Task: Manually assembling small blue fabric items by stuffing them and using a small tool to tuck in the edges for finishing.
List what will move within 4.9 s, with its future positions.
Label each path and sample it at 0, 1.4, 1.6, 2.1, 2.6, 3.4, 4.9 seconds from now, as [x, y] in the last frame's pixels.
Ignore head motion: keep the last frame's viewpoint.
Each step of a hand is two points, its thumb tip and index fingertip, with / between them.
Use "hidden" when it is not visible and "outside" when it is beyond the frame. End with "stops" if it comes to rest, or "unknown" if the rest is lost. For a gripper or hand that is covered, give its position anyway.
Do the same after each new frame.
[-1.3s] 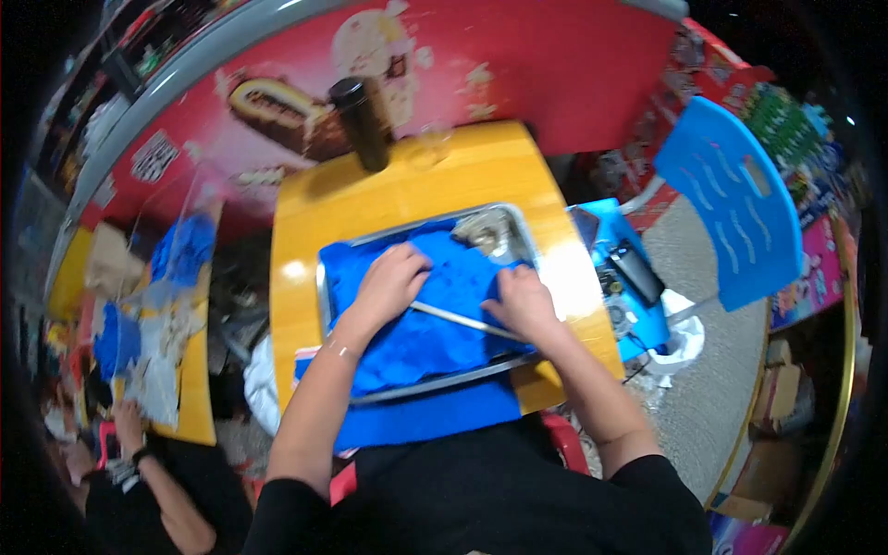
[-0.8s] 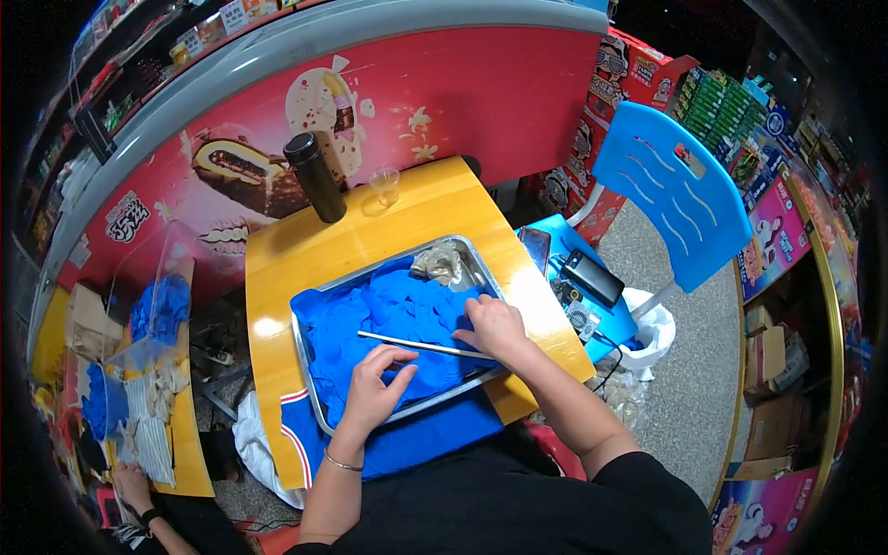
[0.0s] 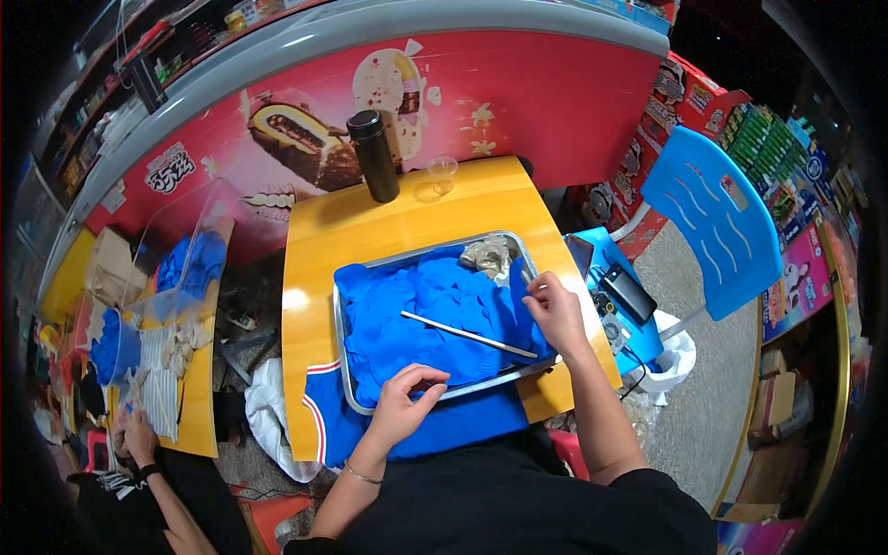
small blue fabric piece: [522, 287] [423, 372] [424, 353] [424, 346] [413, 361] [412, 350] [420, 369]
left hand: [446, 384]/[450, 375] [427, 366]/[404, 355] [426, 359]/[416, 353] [422, 363]/[423, 353] [410, 356]/[401, 351] [401, 363]/[389, 357] [422, 366]/[418, 364]
right hand: [532, 294]/[539, 286] [433, 370]/[439, 366] [437, 367]/[442, 364] [439, 344]/[440, 337] [425, 360]/[425, 355] stops

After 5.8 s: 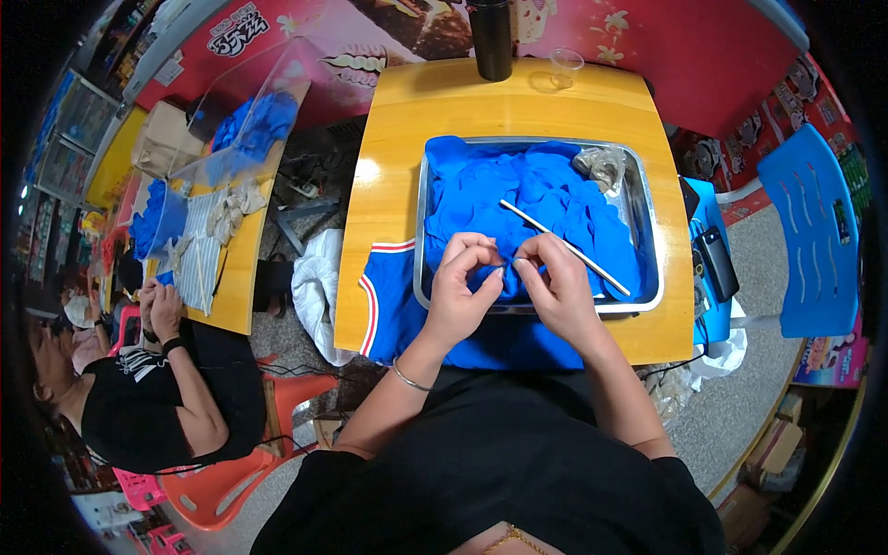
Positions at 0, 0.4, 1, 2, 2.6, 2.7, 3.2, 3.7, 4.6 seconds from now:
left hand: [505, 270]/[501, 264] [496, 272]/[485, 280] [498, 277]/[500, 269] [507, 274]/[492, 262] [501, 279]/[495, 274] [502, 288]/[500, 282] [497, 279]/[498, 273] [501, 293]/[508, 279] [481, 249]/[491, 242]
right hand: [521, 263]/[527, 260] [515, 267]/[523, 260] [504, 287]/[517, 280] [511, 281]/[520, 267] [522, 267]/[533, 258] [521, 268]/[536, 258] [519, 273]/[526, 269] [522, 264]/[527, 263] [522, 285]/[532, 275]

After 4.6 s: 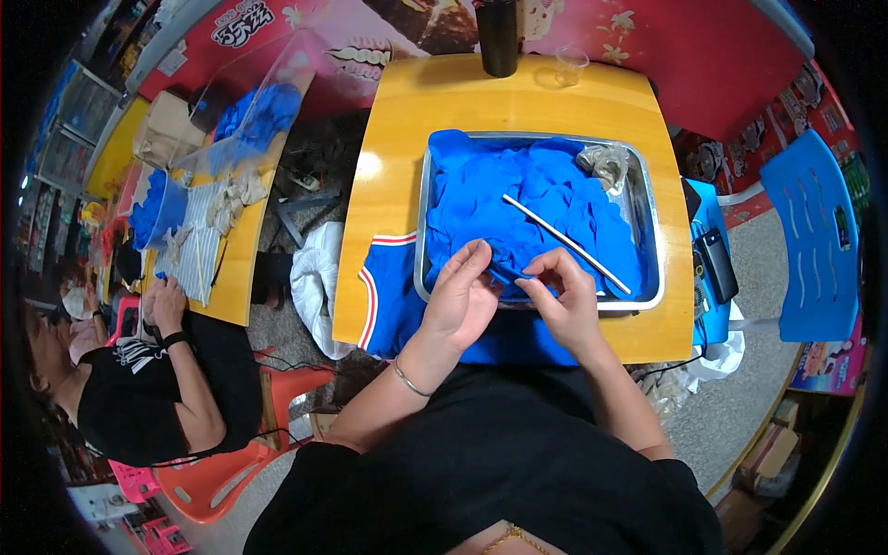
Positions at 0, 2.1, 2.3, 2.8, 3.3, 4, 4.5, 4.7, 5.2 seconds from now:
thin wooden stick: [568, 243] [568, 243] [568, 243] [568, 243] [566, 240] [581, 270] [573, 272] [568, 270] [546, 275]
small blue fabric piece: [508, 280] [519, 273] [520, 266] [518, 281] [488, 267] [474, 256] [467, 258] stops
left hand: [485, 241]/[495, 235] [517, 295]/[519, 290] [508, 278]/[514, 276] [465, 239]/[499, 242] [488, 254]/[493, 225] [460, 229]/[476, 210] [451, 222]/[480, 210] [449, 220]/[480, 210] [454, 221]/[488, 218]
right hand: [524, 279]/[535, 269] [526, 242]/[531, 247] [537, 236]/[539, 240] [546, 261]/[550, 251] [565, 239]/[569, 224] [580, 269]/[572, 254] [569, 272]/[564, 257] [568, 269]/[561, 254] [545, 284]/[541, 271]

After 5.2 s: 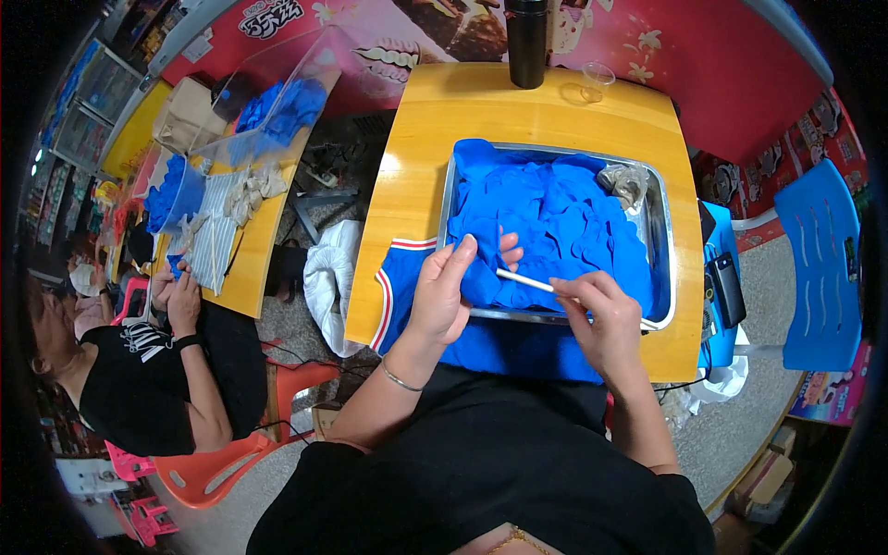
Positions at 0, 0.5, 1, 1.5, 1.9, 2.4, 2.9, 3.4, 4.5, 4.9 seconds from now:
thin wooden stick: [562, 291] [569, 291] [575, 305] [555, 322] [539, 326] [538, 324] [539, 325] [542, 318] [529, 320] [554, 304]
small blue fabric piece: [481, 275] [496, 280] [499, 288] [506, 315] [507, 315] [500, 308] [504, 314] [506, 305] [488, 298] [477, 282]
left hand: [476, 233]/[509, 232] [497, 240]/[526, 236] [516, 248]/[538, 258] [485, 272]/[496, 233] [508, 295]/[526, 271] [485, 290]/[486, 284] [506, 302]/[500, 289] [502, 285]/[493, 287] [467, 272]/[464, 274] [463, 241]/[456, 255]
right hand: [560, 299]/[558, 287] [562, 291]/[557, 280] [560, 301]/[549, 296] [552, 324]/[547, 317] [542, 330]/[532, 320] [542, 331]/[535, 322] [545, 330]/[534, 318] [544, 322]/[537, 308] [539, 327]/[527, 316] [561, 312]/[556, 301]

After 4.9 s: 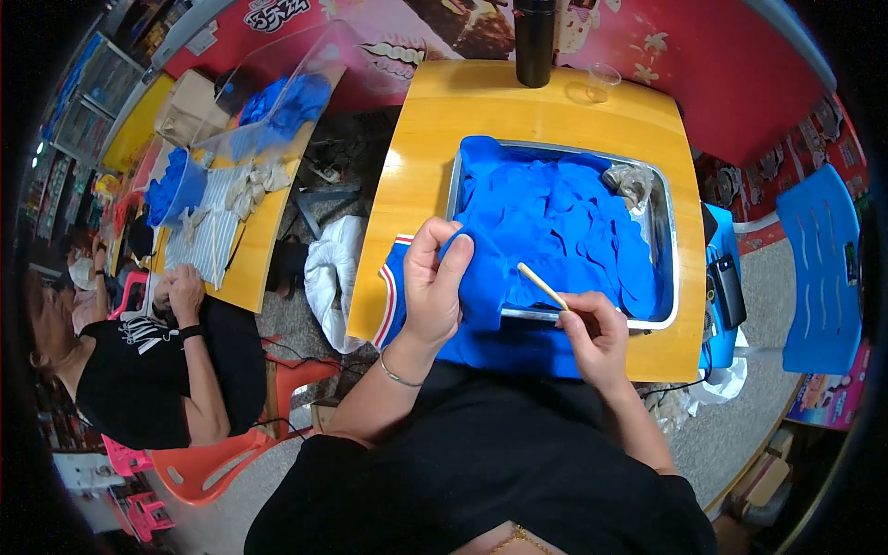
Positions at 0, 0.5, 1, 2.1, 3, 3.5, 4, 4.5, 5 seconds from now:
thin wooden stick: [559, 301] [561, 308] [582, 314] [553, 326] [557, 311] [554, 315] [557, 305] [552, 314] [553, 306]
small blue fabric piece: [484, 277] [497, 290] [503, 302] [529, 328] [527, 318] stops
left hand: [471, 236]/[464, 249] [495, 246]/[482, 260] [521, 251]/[514, 258] [548, 320]/[552, 289] [545, 308]/[560, 281] [519, 283]/[541, 258] [527, 285]/[547, 268] [529, 283]/[548, 262] [528, 278]/[546, 256]
right hand: [566, 309]/[562, 298] [566, 311]/[565, 298] [563, 306]/[558, 302] [560, 329]/[552, 321] [562, 317]/[558, 301] [556, 323]/[545, 307] [563, 313]/[557, 297] [553, 319]/[542, 305] [560, 315]/[553, 292]

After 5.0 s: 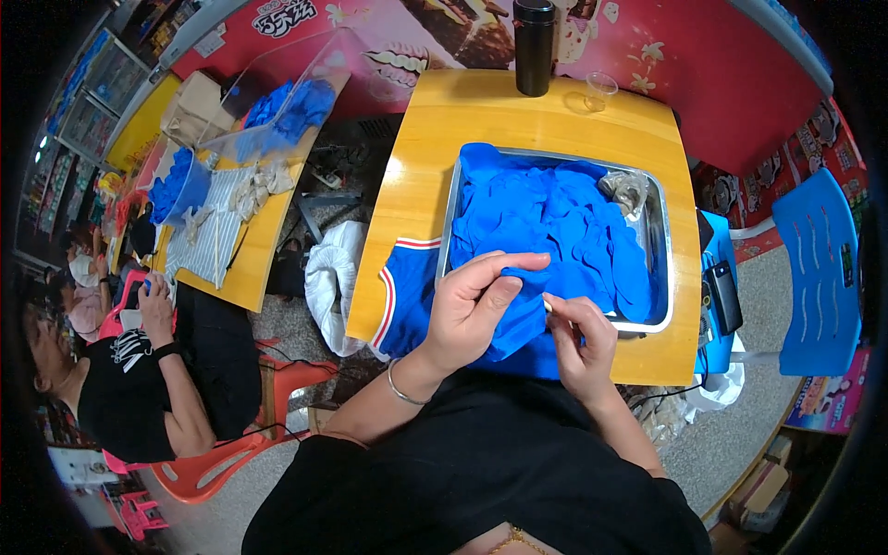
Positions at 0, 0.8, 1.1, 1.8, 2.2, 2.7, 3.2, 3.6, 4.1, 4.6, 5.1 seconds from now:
thin wooden stick: [548, 307] [544, 312] [542, 314] [536, 327] [545, 311] [547, 325] [551, 320] [555, 318] hidden hidden hidden
small blue fabric piece: [519, 314] [515, 311] [514, 303] [508, 320] [512, 319] [518, 327] [522, 327] [524, 326] [524, 329] [524, 319] [501, 301]
left hand: [524, 277]/[541, 256] [522, 286]/[540, 288] [521, 279]/[539, 268] [522, 298]/[543, 281] [534, 299]/[550, 278] [548, 314]/[563, 303] [539, 311]/[555, 274] [542, 307]/[559, 295] [547, 308]/[562, 300] [543, 299]/[558, 287] [482, 271]/[508, 242]
right hand: [556, 316]/[549, 293] [548, 319]/[546, 308] [542, 315]/[538, 304] [544, 330]/[537, 328] [543, 315]/[544, 304] [548, 324]/[544, 319] [547, 323]/[548, 312] [553, 319]/[553, 308] [546, 329]/[546, 323] [542, 322]/[550, 315] [533, 325]/[527, 322]

